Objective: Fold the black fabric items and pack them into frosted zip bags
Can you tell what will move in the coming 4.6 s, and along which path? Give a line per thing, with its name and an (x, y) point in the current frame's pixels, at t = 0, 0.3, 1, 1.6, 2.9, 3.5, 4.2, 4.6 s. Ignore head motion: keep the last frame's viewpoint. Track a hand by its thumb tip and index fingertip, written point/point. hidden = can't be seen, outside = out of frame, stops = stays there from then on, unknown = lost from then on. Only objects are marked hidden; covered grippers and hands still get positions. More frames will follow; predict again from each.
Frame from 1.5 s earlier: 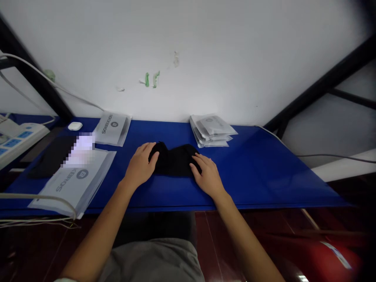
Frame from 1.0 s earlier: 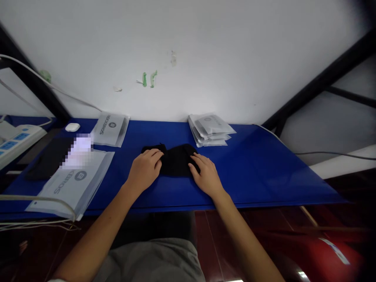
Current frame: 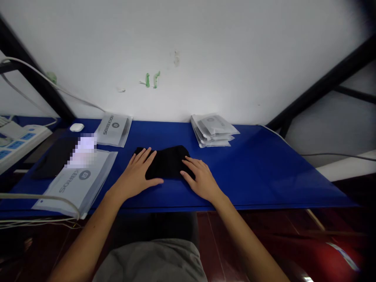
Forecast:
black fabric item: (164, 162) (162, 162) (163, 163) (162, 163) (178, 159) (186, 160) (194, 161) (194, 161)
left hand: (160, 177)/(156, 151) (143, 171)/(152, 162) (162, 167)/(157, 152) (142, 165)/(135, 164) (164, 160)/(166, 150) (146, 163)/(147, 155) (111, 167)/(111, 163) (106, 167)/(110, 165)
right hand: (181, 171)/(180, 160) (182, 171)/(180, 161) (182, 171)/(180, 160) (182, 171)/(180, 161) (182, 159)/(186, 149) unknown

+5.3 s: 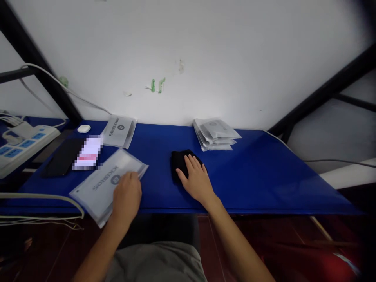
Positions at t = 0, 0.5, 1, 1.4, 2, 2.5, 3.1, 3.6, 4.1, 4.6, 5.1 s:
black fabric item: (184, 164) (184, 164) (184, 164) (184, 164) (184, 164) (184, 164) (184, 164) (193, 163) (185, 166) (172, 170) (171, 174)
frosted ROCKBROS zip bag: (108, 185) (149, 158) (146, 157) (146, 158) (165, 152) (162, 153) (157, 146) (158, 142) stops
left hand: (135, 177)/(137, 181) (162, 162)/(166, 165) (160, 161)/(163, 163) (158, 164)/(160, 163) (151, 157)/(154, 157) (149, 162)/(151, 161) (142, 153)/(145, 153) (146, 152)/(148, 153) stops
right hand: (178, 169)/(184, 156) (190, 167)/(196, 155) (169, 161)/(168, 160) (169, 161)/(167, 163) (166, 166)/(162, 165) (159, 167)/(164, 153) (176, 163)/(171, 161) (176, 169)/(190, 155) (187, 172)/(186, 170) (175, 178)/(173, 171) (177, 197)/(171, 172)

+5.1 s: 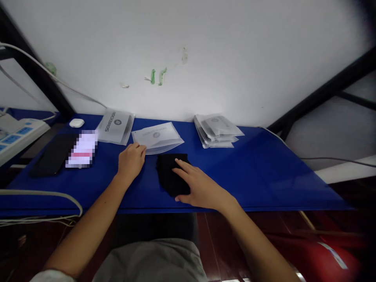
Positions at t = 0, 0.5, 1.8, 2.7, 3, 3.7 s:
black fabric item: (172, 173) (170, 169) (168, 164) (167, 158) (165, 160) (163, 156)
frosted ROCKBROS zip bag: (157, 139) (157, 139) (160, 139) (155, 138) (152, 135) (144, 139)
left hand: (145, 149)/(146, 150) (145, 150)/(147, 151) (151, 149)/(153, 151) (152, 150)/(156, 152) stops
right hand: (179, 197)/(172, 170) (174, 184)/(168, 161) (173, 167)/(162, 162) (175, 159)/(163, 153) (168, 159)/(158, 154) (164, 154)/(152, 149)

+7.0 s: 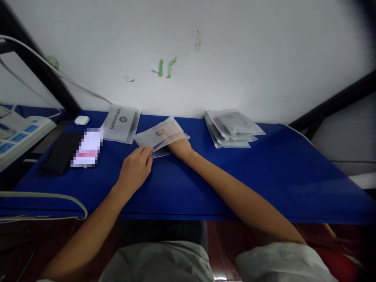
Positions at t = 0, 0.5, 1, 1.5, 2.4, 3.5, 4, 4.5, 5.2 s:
frosted ROCKBROS zip bag: (160, 136) (159, 137) (159, 138) (162, 138) (168, 143) (167, 144) (167, 153) (168, 152) (194, 151)
left hand: (149, 153)/(154, 154) (156, 158)/(163, 157) (155, 160)/(162, 159) (153, 157)/(159, 156) (151, 161)/(152, 155) (144, 163)/(152, 162) (144, 150)/(148, 145) (143, 151)/(144, 150) (149, 156)/(153, 159)

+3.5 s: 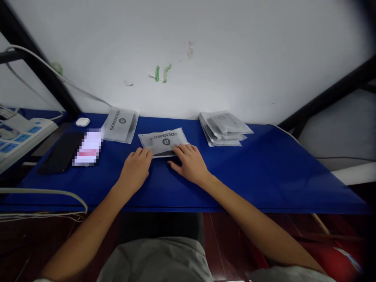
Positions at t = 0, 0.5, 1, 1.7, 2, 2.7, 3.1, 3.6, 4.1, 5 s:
frosted ROCKBROS zip bag: (164, 143) (164, 149) (165, 149) (188, 147) (183, 151) (175, 149) (170, 149) (161, 145) (165, 157) (164, 159)
left hand: (143, 161)/(151, 159) (143, 146)/(146, 143) (142, 147)/(143, 147) (147, 152)/(151, 155) (147, 153)/(152, 156) (152, 153)/(156, 154) (149, 153)/(153, 157) (135, 149)/(140, 151) (149, 156)/(150, 147) (164, 165)/(161, 147)
right hand: (169, 160)/(171, 153) (183, 145)/(178, 150) (184, 145)/(181, 149) (153, 153)/(151, 153) (159, 152)/(156, 154) (164, 153)/(161, 154) (165, 155)/(162, 157) (187, 150)/(183, 151) (185, 160)/(183, 148) (171, 164)/(170, 146)

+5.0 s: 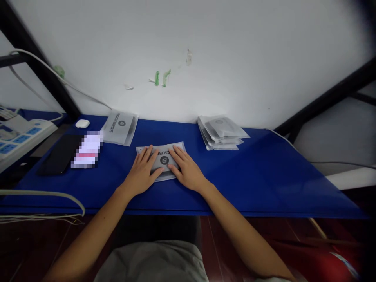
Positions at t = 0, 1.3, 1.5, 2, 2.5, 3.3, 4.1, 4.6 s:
frosted ROCKBROS zip bag: (162, 161) (162, 161) (163, 161) (162, 161) (165, 161) (163, 164) (155, 167) (154, 167)
left hand: (162, 168)/(159, 150) (159, 164)/(156, 149) (155, 160)/(151, 148) (147, 157)/(142, 146) (144, 158)/(140, 151) (134, 163)/(135, 167) (125, 173)/(129, 171) (127, 178)/(130, 176)
right hand: (168, 166)/(168, 149) (176, 158)/(174, 150) (181, 155)/(178, 149) (185, 155)/(183, 151) (188, 153)/(187, 152) (190, 154)/(191, 155) (180, 151)/(180, 151) (174, 158)/(173, 154)

